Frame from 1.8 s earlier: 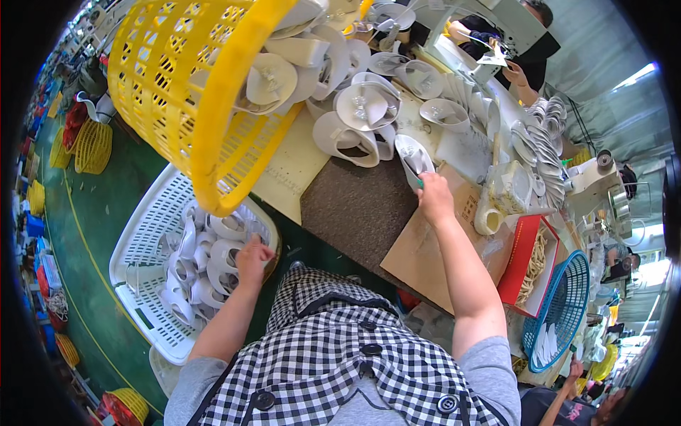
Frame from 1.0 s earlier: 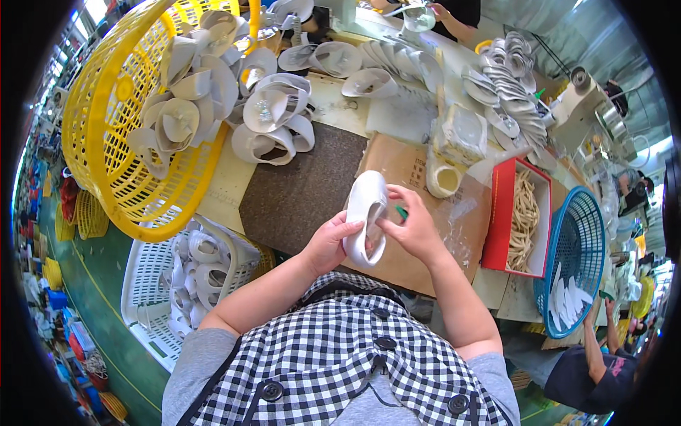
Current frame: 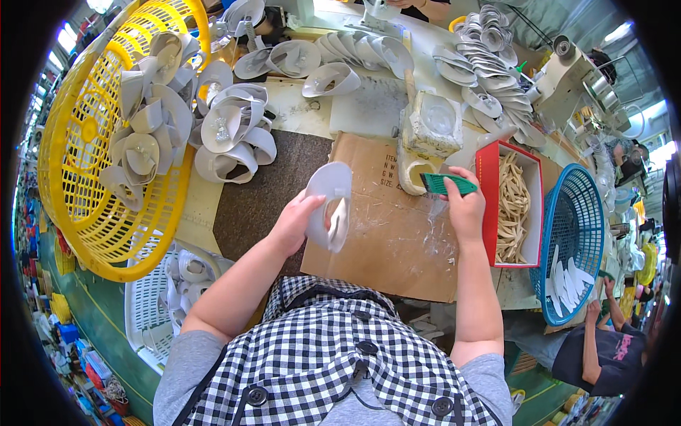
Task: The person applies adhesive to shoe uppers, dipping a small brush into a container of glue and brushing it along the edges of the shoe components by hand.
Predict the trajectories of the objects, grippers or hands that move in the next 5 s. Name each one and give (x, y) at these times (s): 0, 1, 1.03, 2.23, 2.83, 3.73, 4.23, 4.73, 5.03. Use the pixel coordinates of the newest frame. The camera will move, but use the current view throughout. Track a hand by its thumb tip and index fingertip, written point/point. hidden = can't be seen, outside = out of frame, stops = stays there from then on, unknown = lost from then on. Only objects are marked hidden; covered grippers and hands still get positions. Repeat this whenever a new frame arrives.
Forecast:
green glue brush: (447, 184) (370, 219) (366, 228) (431, 196) (449, 194) (365, 211) (344, 247) (434, 181) (442, 184)
white shoe upper: (330, 206) (340, 202) (338, 203) (338, 196) (343, 215) (337, 215) (336, 214) (339, 211) (323, 169)
left hand: (322, 198)/(329, 194) (332, 197)/(337, 183) (329, 201)/(334, 186) (319, 231)/(316, 226) (334, 225)/(322, 225) (319, 238)/(312, 236) (315, 237)/(309, 238) (308, 179)/(335, 185) (306, 176)/(324, 172)
right hand: (451, 177)/(451, 171) (373, 210)/(376, 204) (370, 216)/(373, 210) (431, 193)/(434, 192) (456, 187)/(461, 185) (362, 216)/(356, 207) (350, 249)/(341, 239) (439, 176)/(444, 172) (450, 177)/(452, 174)

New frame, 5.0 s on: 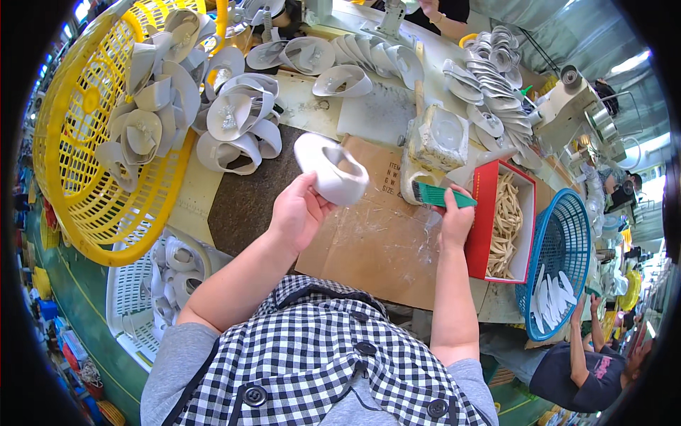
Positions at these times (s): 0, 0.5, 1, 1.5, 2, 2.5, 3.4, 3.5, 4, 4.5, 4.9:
green glue brush: (442, 196) (378, 188) (395, 253) (393, 250) (374, 225) (328, 188) (348, 235) (339, 269) (361, 218) (310, 214) (252, 170)
white shoe upper: (331, 169) (353, 220) (351, 209) (342, 213) (321, 228) (316, 231) (322, 228) (318, 226) (293, 261) (172, 314) hidden
left hand: (314, 174)/(331, 172) (337, 224)/(351, 222) (334, 207)/(355, 209) (321, 212)/(343, 206) (297, 236)/(317, 233) (292, 234)/(311, 236) (308, 226)/(319, 218) (305, 226)/(317, 218) (290, 274)/(284, 261) (175, 319)/(182, 317) (203, 244)/(220, 242)
right hand: (450, 189)/(453, 187) (379, 188)/(384, 180) (391, 253)/(398, 252) (397, 252)/(408, 249) (381, 217)/(385, 214) (328, 190)/(324, 180) (356, 238)/(356, 231) (352, 263)/(348, 263) (363, 211)/(366, 204) (315, 202)/(316, 198) (261, 172)/(254, 167)

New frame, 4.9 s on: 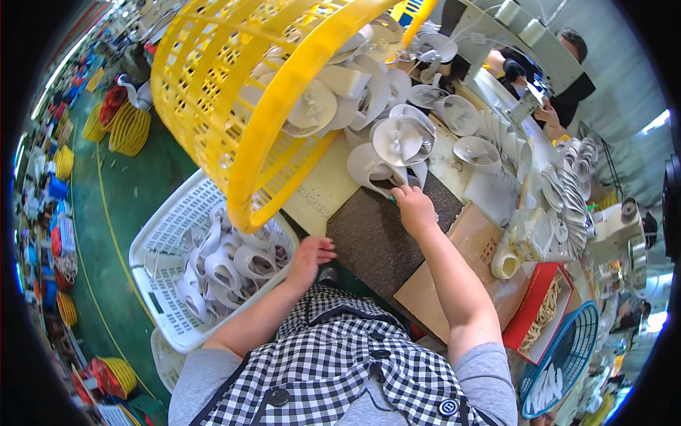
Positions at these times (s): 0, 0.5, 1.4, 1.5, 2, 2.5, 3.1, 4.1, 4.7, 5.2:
green glue brush: (395, 197) (416, 239) (462, 290) (462, 292) (470, 307) (470, 278) (510, 294) (474, 278) (487, 258) (459, 275)
white shoe upper: (401, 143) (368, 203) (472, 231) (472, 235) (451, 259) (447, 283) (423, 265) (445, 257) (473, 239) (436, 264)
white shoe upper: (372, 170) (386, 186) (379, 154) (352, 202) stops
white shoe upper: (413, 176) (409, 181) (400, 193) (402, 202) stops
left hand: (312, 239)/(327, 243) (386, 212)/(388, 194) (404, 172)/(387, 174) (435, 198)/(419, 195) (451, 229)/(454, 231) (450, 271)/(450, 264) (431, 256)/(431, 249) (452, 251)/(454, 242) (476, 249)/(475, 239) (417, 287)/(419, 278)
right hand: (402, 203)/(397, 196) (403, 235)/(406, 228) (483, 267)/(482, 259) (482, 268)/(480, 261) (459, 301)/(463, 295) (465, 281)/(477, 270) (523, 287)/(516, 285) (486, 275)/(486, 272) (487, 261)/(492, 257) (471, 271)/(472, 269)

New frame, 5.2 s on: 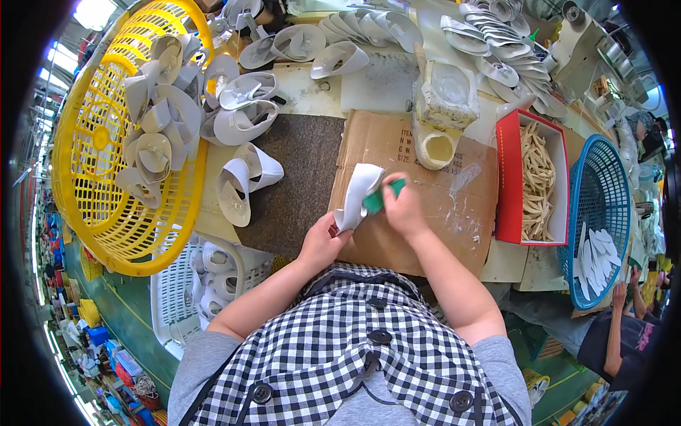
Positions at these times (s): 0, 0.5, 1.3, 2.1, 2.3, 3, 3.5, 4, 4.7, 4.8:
green glue brush: (381, 196) (463, 160) (390, 197) (366, 229) (373, 238) (456, 154) (440, 177) (398, 228) (383, 208) (376, 213)
white shoe upper: (358, 196) (358, 190) (364, 212) (371, 212) (370, 212) (371, 212) (360, 199) (358, 191) (331, 206) (327, 215)
left hand: (348, 232)/(347, 221) (328, 216)/(332, 208) (350, 220)/(352, 222) (341, 227)/(350, 228) (341, 228)/(350, 229) (343, 186)/(366, 189) (351, 207)/(359, 198) (340, 191)/(360, 185) (306, 209)/(318, 196) (303, 217)/(317, 205)
right hand: (393, 184)/(395, 180) (468, 155)/(471, 150) (398, 183)/(398, 176) (373, 230)/(369, 222) (378, 239)/(368, 232) (463, 148)/(467, 142) (447, 163)/(450, 157) (403, 224)/(397, 222) (387, 202)/(393, 193) (383, 201)/(387, 192)

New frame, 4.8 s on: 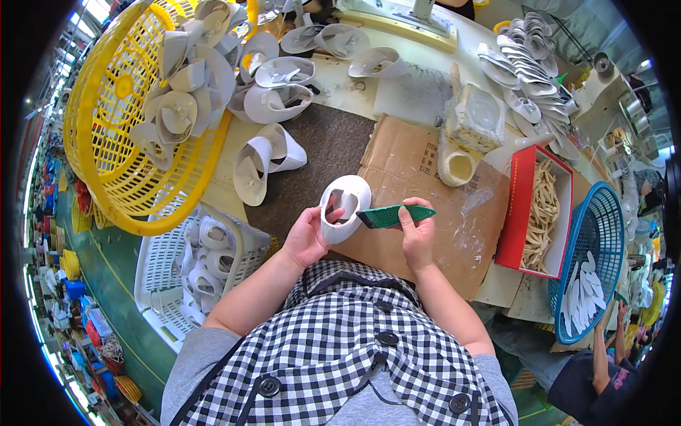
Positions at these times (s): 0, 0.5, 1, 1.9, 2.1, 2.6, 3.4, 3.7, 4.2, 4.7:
green glue brush: (394, 216) (380, 204) (379, 235) (381, 214) (385, 241) (386, 228) (485, 184) (475, 173) (408, 190) (417, 224)
white shoe upper: (345, 209) (359, 219) (363, 216) (347, 213) (344, 217) (360, 196) (345, 210) (351, 202) (362, 183) (369, 200)
left hand: (321, 206)/(337, 197) (340, 215)/(354, 212) (347, 213)/(361, 212) (321, 212)/(337, 210) (318, 211)/(335, 208) (357, 203)/(368, 183) (329, 201)/(345, 196) (355, 212)/(349, 183) (379, 217)/(370, 178) (359, 199)/(362, 183)
right hand: (404, 205)/(408, 198) (388, 198)/(383, 190) (385, 228)/(372, 227) (384, 212)/(383, 207) (387, 243)/(387, 239) (390, 245)/(385, 236) (487, 182)/(492, 175) (484, 168)/(488, 162) (416, 193)/(422, 181) (414, 232)/(424, 227)

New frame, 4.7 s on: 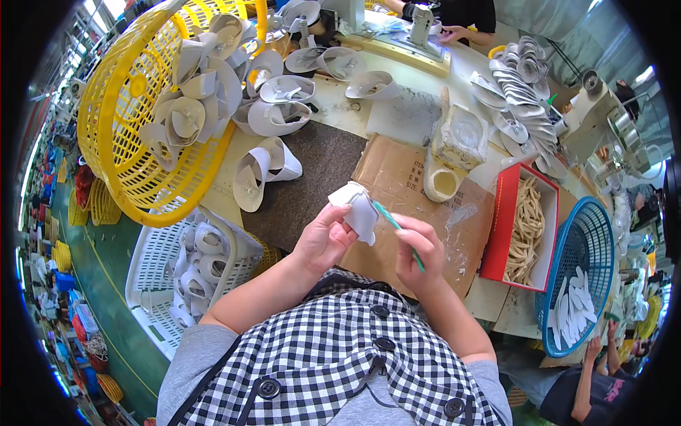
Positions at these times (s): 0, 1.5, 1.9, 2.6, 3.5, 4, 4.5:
green glue brush: (397, 229) (322, 219) (288, 226) (253, 182) (348, 225) (364, 214) (387, 259)
white shoe upper: (355, 210) (271, 260) (189, 266) hidden hidden hidden hidden
white shoe upper: (251, 179) (251, 179) (251, 179) (240, 181) (305, 200) (349, 225) (362, 234)
left hand: (346, 208)/(350, 195) (241, 259)/(247, 260) (192, 268)/(204, 275) (227, 184)/(231, 172) (285, 187)/(299, 176) (335, 201)/(354, 214) (359, 215)/(363, 218)
right hand: (395, 237)/(402, 230) (327, 217)/(325, 210) (287, 215)/(285, 211) (261, 188)/(253, 183) (329, 199)/(338, 185) (362, 216)/(371, 213) (375, 259)/(374, 249)

